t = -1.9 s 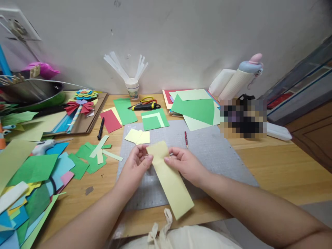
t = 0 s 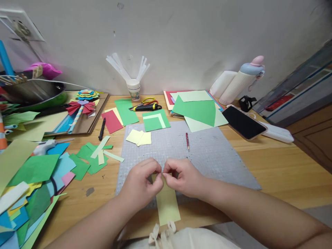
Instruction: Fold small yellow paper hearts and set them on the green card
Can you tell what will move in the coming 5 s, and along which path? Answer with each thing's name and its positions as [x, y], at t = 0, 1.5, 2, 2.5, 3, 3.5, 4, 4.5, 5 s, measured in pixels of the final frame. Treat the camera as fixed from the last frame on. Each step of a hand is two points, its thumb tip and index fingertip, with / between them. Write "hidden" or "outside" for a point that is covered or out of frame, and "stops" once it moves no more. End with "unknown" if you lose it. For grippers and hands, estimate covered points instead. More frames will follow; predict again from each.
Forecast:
long pale yellow paper strip: [167, 199] [161, 167] [165, 173] [167, 176] [174, 170] [179, 170] [179, 172] [190, 178] [172, 162]
left hand: [157, 176]/[159, 179] [150, 156]/[148, 163] [163, 168]/[159, 151] [158, 163]/[157, 150] [151, 162]/[148, 166] [152, 166]/[164, 160] [152, 167]/[164, 160] [152, 161]/[159, 154] [157, 163]/[159, 161]
right hand: [167, 176]/[167, 179] [169, 162]/[165, 159] [169, 174]/[155, 164] [163, 171]/[161, 171] [182, 167]/[192, 171] [196, 162]/[202, 170] [197, 165]/[203, 173] [204, 164]/[207, 171] [184, 150]/[185, 154]

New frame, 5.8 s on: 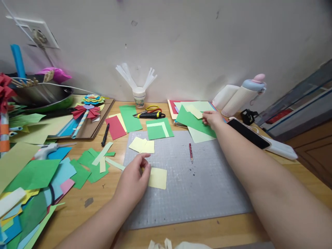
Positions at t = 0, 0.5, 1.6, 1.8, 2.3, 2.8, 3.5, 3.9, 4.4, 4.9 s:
small yellow paper square: [157, 178] [158, 179] [147, 172] [145, 173] [147, 142] [142, 147] [142, 147] [140, 148] [158, 158] [162, 164]
pile of small yellow paper squares: [142, 146] [142, 146] [138, 147] [140, 147] [141, 148] [142, 149] [142, 149] [139, 150] [157, 160] [162, 165]
left hand: [149, 165]/[151, 158] [160, 182]/[155, 175] [131, 154]/[135, 145] [128, 152]/[129, 144] [130, 154]/[131, 142] [135, 157]/[138, 144] [136, 157]/[140, 146] [137, 156]/[136, 142] [149, 162]/[152, 158] [153, 158]/[153, 148]
right hand: [202, 110]/[204, 110] [165, 172]/[163, 163] [146, 159]/[145, 150] [148, 182]/[144, 168] [146, 139]/[146, 140] [145, 153]/[145, 138] [143, 155]/[146, 146] [142, 150]/[142, 146] [159, 162]/[160, 158] [157, 166]/[157, 162]

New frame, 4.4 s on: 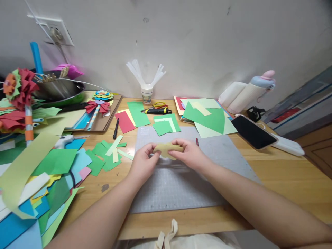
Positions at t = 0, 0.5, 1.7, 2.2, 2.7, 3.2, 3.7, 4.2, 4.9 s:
small yellow paper square: [167, 149] [171, 154] [169, 154] [170, 156] [169, 155] [170, 155] [161, 127] hidden hidden
pile of small yellow paper squares: [167, 149] [172, 153] [173, 153] [173, 155] [173, 155] [174, 154] [163, 126] [164, 126] [166, 125]
left hand: [159, 152]/[162, 149] [164, 148]/[162, 140] [159, 141]/[165, 137] [163, 143]/[167, 137] [168, 156]/[168, 144] [167, 154]/[168, 154] [156, 147]/[155, 142] [161, 150]/[162, 140] [166, 139]/[167, 132]
right hand: [168, 152]/[169, 149] [167, 156]/[167, 152] [167, 158]/[168, 154] [168, 158]/[168, 153] [170, 158]/[169, 156] [174, 151]/[173, 150] [161, 120]/[162, 118] [174, 118]/[175, 116] [167, 120]/[167, 121]

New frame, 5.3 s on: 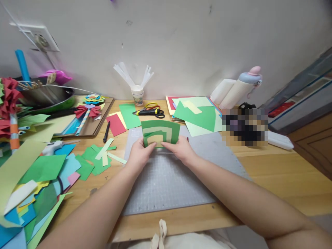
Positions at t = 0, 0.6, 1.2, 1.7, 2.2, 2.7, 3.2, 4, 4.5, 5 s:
pile of small yellow paper squares: [155, 140] [161, 148] [160, 147] [159, 148] [156, 140] [168, 141] [167, 145] [157, 146] stops
stack of green paper squares: [160, 133] [168, 140] [166, 140] [165, 141] [155, 128] [163, 137] [160, 137] [164, 139] [165, 142] [165, 142]
right hand: [161, 142]/[161, 137] [165, 145]/[164, 137] [170, 144]/[168, 137] [169, 145]/[169, 135] [168, 142]/[167, 135] [173, 140]/[172, 141] [171, 142]/[170, 142] [171, 144]/[170, 138] [175, 144]/[169, 141] [175, 145]/[170, 143]

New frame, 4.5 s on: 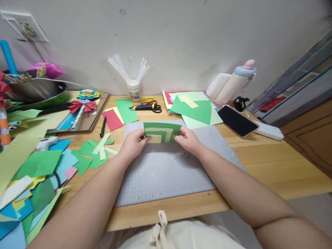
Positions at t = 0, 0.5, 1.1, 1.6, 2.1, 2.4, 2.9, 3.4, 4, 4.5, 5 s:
pile of small yellow paper squares: [154, 139] [154, 139] [154, 139] [154, 138] [154, 139] [155, 139] [154, 139] [154, 138] [153, 137] [154, 137] [145, 133]
stack of green paper squares: [162, 133] [162, 133] [162, 132] [162, 132] [160, 128] [161, 129] [162, 129] [162, 131] [161, 129] [162, 128] [151, 125]
right hand: [172, 136]/[166, 133] [172, 137]/[167, 135] [172, 137]/[166, 135] [181, 134]/[173, 134] [165, 147]/[161, 139] [164, 149]/[161, 140] [163, 149]/[160, 140] [167, 141]/[167, 138] [167, 135]/[162, 133] [167, 135]/[165, 135] [185, 130]/[187, 129]

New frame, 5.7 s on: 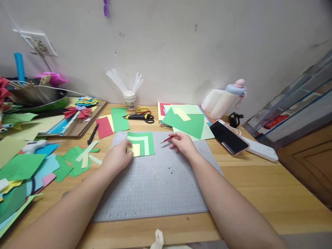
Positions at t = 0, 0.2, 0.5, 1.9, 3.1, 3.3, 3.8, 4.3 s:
pile of small yellow paper squares: [135, 150] [135, 150] [134, 150] [137, 145] [146, 160] [148, 160] [174, 146] [173, 146]
short red pencil: [168, 139] [169, 135] [163, 129] stops
left hand: [131, 151]/[131, 147] [132, 151]/[130, 152] [132, 151]/[129, 152] [136, 148]/[135, 148] [142, 154]/[140, 158] [144, 155]/[141, 160] [140, 148]/[138, 137] [142, 150]/[145, 150]
right hand: [168, 140]/[168, 137] [169, 139]/[170, 137] [166, 132]/[167, 129] [148, 143]/[148, 137] [145, 157]/[150, 159] [148, 157]/[151, 161] [177, 144]/[178, 146] [176, 143]/[175, 137]

